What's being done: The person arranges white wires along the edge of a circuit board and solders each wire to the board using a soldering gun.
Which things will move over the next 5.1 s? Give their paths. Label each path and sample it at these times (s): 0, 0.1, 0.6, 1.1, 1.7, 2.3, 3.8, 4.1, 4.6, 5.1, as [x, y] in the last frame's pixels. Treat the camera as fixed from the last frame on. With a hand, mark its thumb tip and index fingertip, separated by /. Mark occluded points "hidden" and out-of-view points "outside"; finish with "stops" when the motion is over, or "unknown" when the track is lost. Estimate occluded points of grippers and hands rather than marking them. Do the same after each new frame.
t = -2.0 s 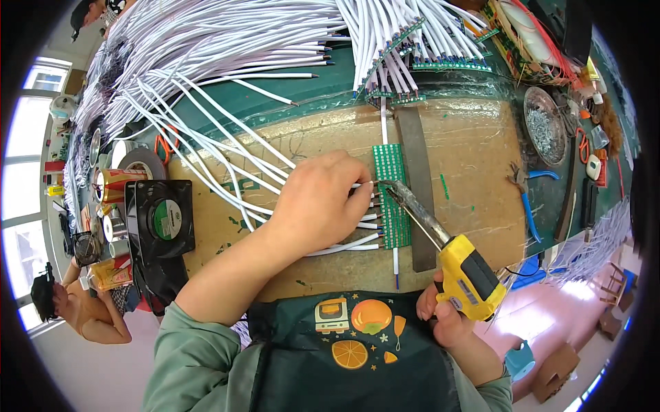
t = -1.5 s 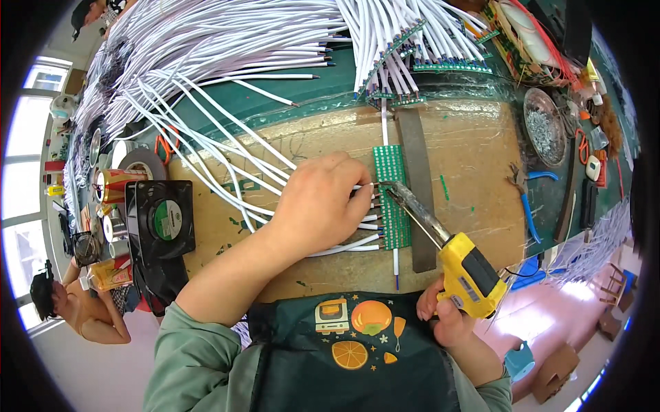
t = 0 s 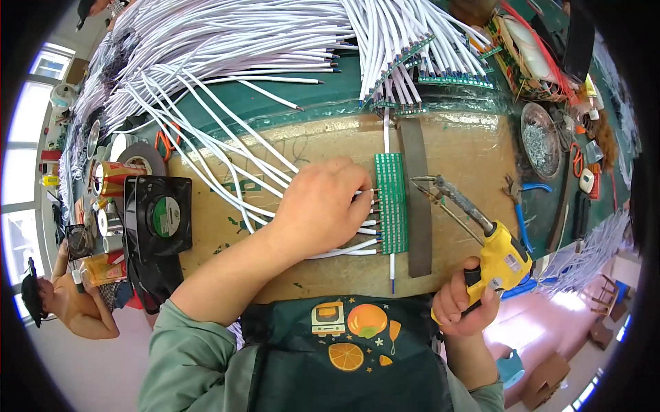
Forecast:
yellow soldering gun: [500, 255] [505, 250] [504, 243] [503, 241] [496, 240] [487, 255] [461, 266] [459, 266] [464, 265] [471, 267]
white wire: [246, 84] [246, 84] [246, 84] [246, 84] [229, 80] [277, 136] [282, 140] [283, 141] [282, 140] [272, 163]
left hand: [366, 196]/[359, 190] [365, 196]/[359, 190] [364, 196]/[358, 191] [352, 166]/[344, 160] [291, 104]/[285, 100] [365, 178]/[362, 168] [361, 184]/[357, 177] [360, 183]/[355, 177] [364, 180]/[359, 173] [364, 184]/[359, 179]
right hand: [492, 292]/[467, 259] [500, 283]/[473, 257] [510, 271]/[488, 259] [508, 267]/[483, 252] [497, 268]/[468, 249] [475, 298]/[453, 252] [430, 302]/[429, 305] [426, 301]/[426, 302] [431, 306]/[432, 261] [438, 307]/[440, 261]

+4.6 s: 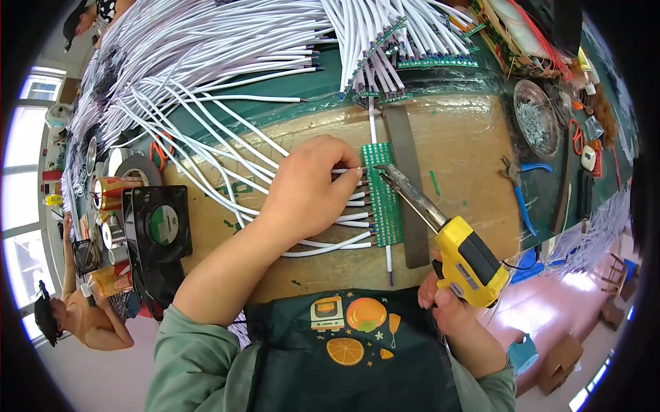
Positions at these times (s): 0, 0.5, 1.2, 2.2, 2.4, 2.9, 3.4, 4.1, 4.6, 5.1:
yellow soldering gun: [464, 253] [471, 255] [463, 253] [462, 255] [462, 255] [462, 251] [460, 249] [462, 248] [473, 248] [492, 232]
white wire: [268, 140] [259, 164] [252, 163] [251, 163] [251, 165] [251, 165] [252, 165] [252, 166] [250, 165] [242, 148]
left hand: [354, 173]/[348, 166] [354, 177]/[349, 172] [349, 176]/[346, 171] [343, 186]/[358, 179] [343, 186]/[359, 177] [345, 186]/[360, 174] [345, 185]/[360, 173] [343, 185]/[358, 174] [344, 186]/[359, 174] [333, 151]/[330, 141]
right hand: [432, 298]/[431, 250] [439, 298]/[439, 250] [428, 297]/[431, 253] [433, 291]/[431, 294] [432, 291]/[431, 296] [435, 293]/[431, 260] [434, 290]/[429, 266] [435, 290]/[431, 253] [448, 290]/[441, 245] [467, 271]/[459, 227]

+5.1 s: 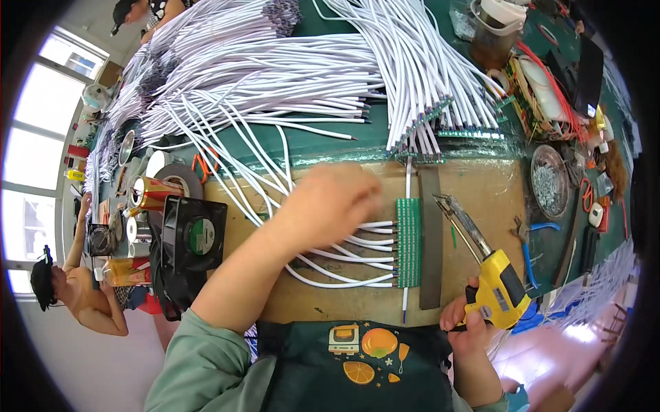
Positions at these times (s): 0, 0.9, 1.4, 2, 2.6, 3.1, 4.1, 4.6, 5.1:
yellow soldering gun: [497, 282] [492, 282] [492, 283] [492, 283] [486, 288] [466, 297] [468, 291] stops
white wire: hidden [280, 155] [289, 169] [303, 182] [301, 184] [306, 175] stops
left hand: [371, 199]/[369, 189] [343, 195]/[348, 187] [364, 206]/[361, 198] [378, 216]/[388, 209] [381, 216]/[382, 209] [386, 215]/[379, 209] [385, 218]/[383, 216] stops
right hand: [471, 315]/[469, 276] [465, 316]/[463, 275] [465, 317]/[463, 276] [461, 319]/[463, 276] [455, 322]/[458, 280] [431, 334]/[440, 295] [438, 325]/[437, 298] stops

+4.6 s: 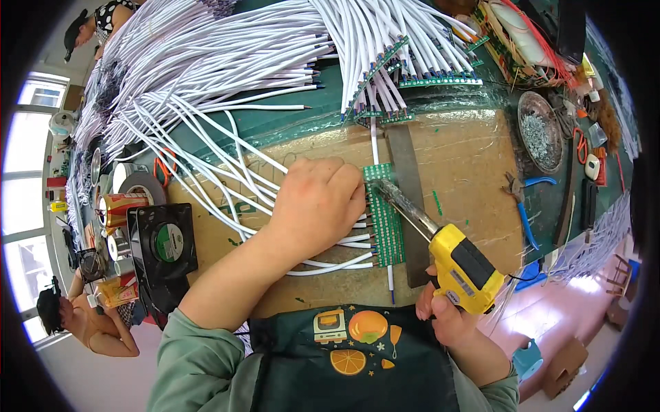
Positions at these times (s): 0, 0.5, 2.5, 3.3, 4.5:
yellow soldering gun: [460, 261] [460, 261] [490, 252] [487, 249] [472, 242]
white wire: hidden hidden [236, 151] [256, 159] [255, 167]
left hand: [355, 190]/[352, 187] [356, 189]/[352, 188] [323, 171]/[324, 158] [346, 182]/[345, 173] [347, 177]/[348, 171]
right hand: [431, 300]/[428, 276] [429, 302]/[426, 273] [459, 291]/[455, 242] [454, 292]/[452, 243] [443, 285]/[440, 250]

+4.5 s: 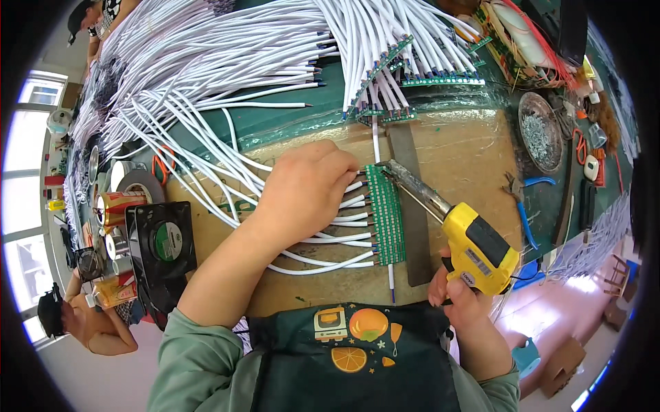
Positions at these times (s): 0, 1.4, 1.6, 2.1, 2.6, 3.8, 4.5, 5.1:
yellow soldering gun: [473, 241] [468, 240] [468, 240] [483, 245] [574, 198] [566, 190] stops
green circuit board: [386, 214] [386, 214] [386, 214] [386, 214] [386, 214] [391, 215] [380, 251] [564, 232]
flat dark gray bar: [411, 206] [411, 206] [411, 206] [411, 206] [411, 206] [443, 195] [442, 222] [442, 222]
left hand: [348, 175]/[349, 170] [350, 174]/[351, 169] [351, 174]/[350, 168] [351, 174]/[351, 169] [349, 173]/[347, 169] [321, 195]/[315, 177] [308, 245]/[308, 193] [283, 130]/[284, 96]
right hand: [444, 284]/[440, 249] [447, 281]/[440, 255] [445, 281]/[442, 259] [461, 287]/[452, 241] [574, 214]/[553, 201] [454, 237]/[473, 200] [434, 215]/[431, 207] unknown

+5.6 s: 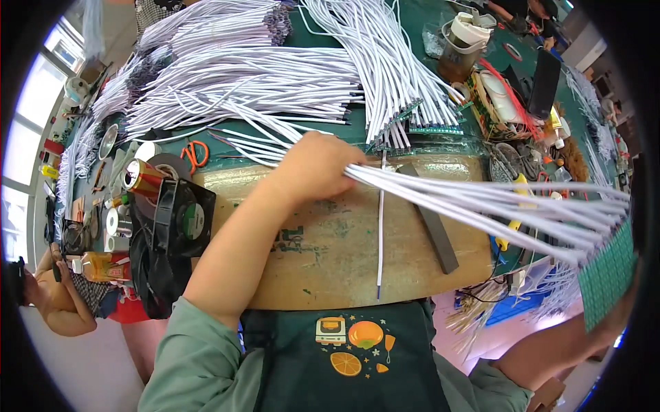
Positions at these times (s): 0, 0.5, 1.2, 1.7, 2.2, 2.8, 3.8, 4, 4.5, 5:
green circuit board: [607, 273] [615, 262] [382, 217] stops
flat dark gray bar: [431, 220] [431, 220] [431, 220] [431, 220] [431, 220] [431, 220] [425, 223] [420, 224] [403, 217] [402, 220]
black square fan: [186, 216] [186, 216] [186, 216] [255, 233] [194, 234] [186, 227] [191, 226] stops
left hand: [350, 176]/[354, 166] [279, 68]/[304, 35] [288, 239]/[322, 177] [275, 248]/[266, 193] [189, 208]/[186, 191] [162, 193]/[164, 182] [339, 222]/[344, 186] [343, 225]/[345, 189] [347, 203]/[340, 176] [359, 181]/[353, 178]

